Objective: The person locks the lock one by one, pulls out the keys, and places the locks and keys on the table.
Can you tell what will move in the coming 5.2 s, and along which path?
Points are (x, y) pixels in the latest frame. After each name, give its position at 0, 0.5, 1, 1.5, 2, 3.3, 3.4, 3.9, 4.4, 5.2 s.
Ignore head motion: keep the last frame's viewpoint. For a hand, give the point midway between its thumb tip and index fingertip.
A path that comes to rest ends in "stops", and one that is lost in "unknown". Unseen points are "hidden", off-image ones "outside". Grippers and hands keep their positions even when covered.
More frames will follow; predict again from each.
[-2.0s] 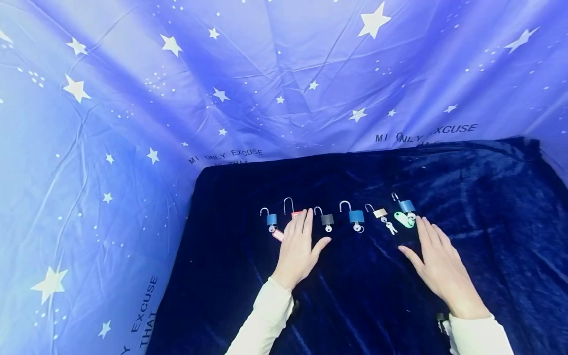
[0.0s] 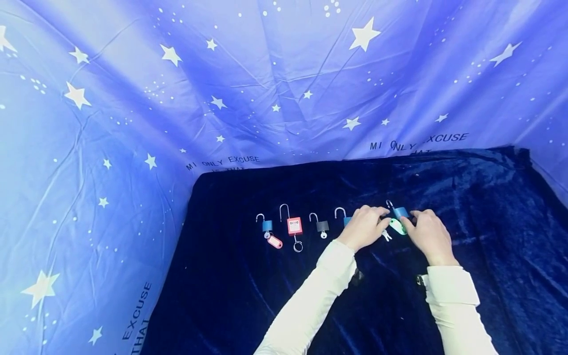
small blue padlock: (400, 212) (400, 212) (397, 213) (397, 212) (392, 216) (377, 215) stops
key with green tag: (397, 226) (397, 226) (400, 230) (393, 226) (388, 233) (377, 245) (376, 244) (371, 245) stops
left hand: (398, 214) (401, 217) (407, 215) (398, 205) (400, 203) (391, 198) (390, 198) (387, 200) (389, 200) (390, 203)
right hand: (416, 216) (412, 217) (411, 216) (410, 213) (406, 218) (385, 223) stops

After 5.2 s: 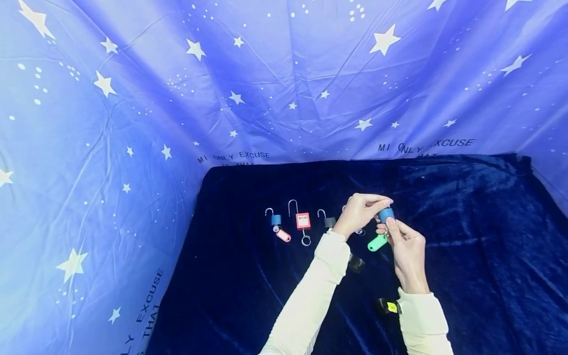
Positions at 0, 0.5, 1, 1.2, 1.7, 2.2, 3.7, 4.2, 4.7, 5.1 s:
small blue padlock: (386, 213) (390, 210) (392, 208) (391, 209) (398, 210) (406, 213) (416, 214) (418, 216) stops
key with green tag: (378, 241) (382, 238) (395, 231) (401, 228) (404, 230) (413, 234) (429, 253) stops
left hand: (400, 202) (397, 208) (397, 205) (397, 205) (403, 206) (411, 207) (424, 209) (426, 211) stops
right hand: (393, 218) (396, 216) (397, 223) (401, 224) (407, 226) (416, 230) (433, 252) stops

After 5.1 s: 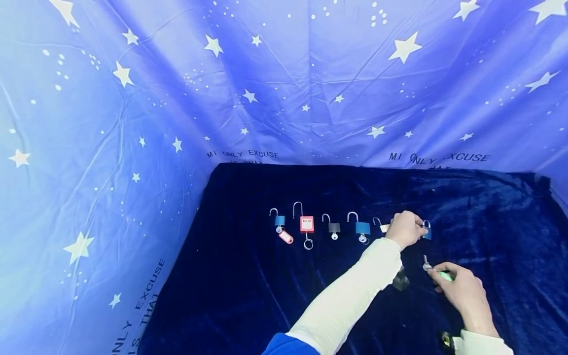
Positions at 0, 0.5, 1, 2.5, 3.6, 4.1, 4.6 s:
key with green tag: (438, 272) (430, 275) (442, 285) stops
bunch of small silver keys: (396, 244) (396, 244) (396, 244) (389, 247) (390, 240) (384, 242) (384, 245)
left hand: (436, 227) (417, 217) (396, 213) (390, 224) (378, 209) (385, 204) (388, 206)
right hand: (440, 271) (443, 273) (424, 245) (396, 235) (398, 224) (390, 224) (389, 225)

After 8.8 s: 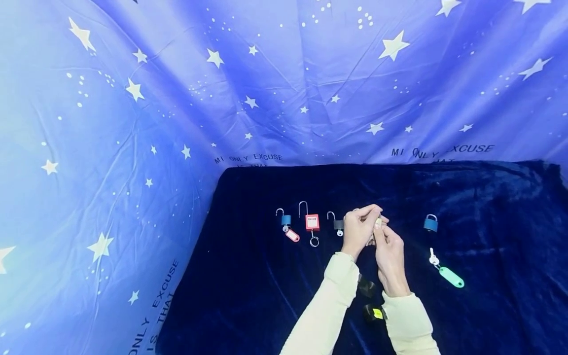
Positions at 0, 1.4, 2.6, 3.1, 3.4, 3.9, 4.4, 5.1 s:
small brass padlock: (379, 223) (387, 213) (386, 205) (376, 197) (382, 202) (389, 212) (395, 216) (394, 216)
bunch of small silver keys: (372, 240) (380, 233) (390, 232) (398, 247) (404, 255) (401, 264) (404, 265) (406, 269)
left hand: (391, 211) (396, 206) (393, 198) (384, 189) (392, 196) (401, 209) (405, 212) (398, 209)
right hand: (380, 226) (391, 221) (399, 231) (408, 246) (411, 253) (410, 266) (417, 269) (421, 262)

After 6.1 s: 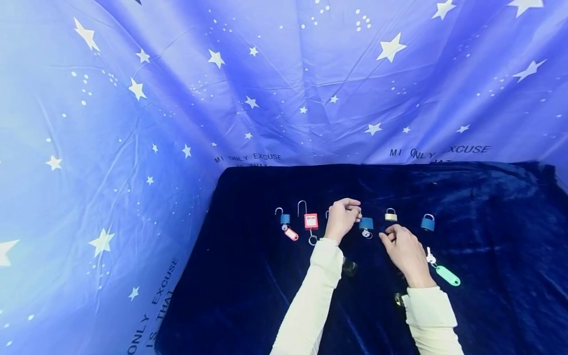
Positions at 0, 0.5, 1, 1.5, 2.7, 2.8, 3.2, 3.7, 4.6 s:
left hand: (367, 207) (368, 220) (372, 221) (375, 224) (369, 219) (368, 218) (361, 217) (363, 213) (373, 211)
right hand: (393, 234) (385, 226) (382, 226) (384, 226) (381, 221) (380, 221) (380, 221) (380, 223) (374, 227)

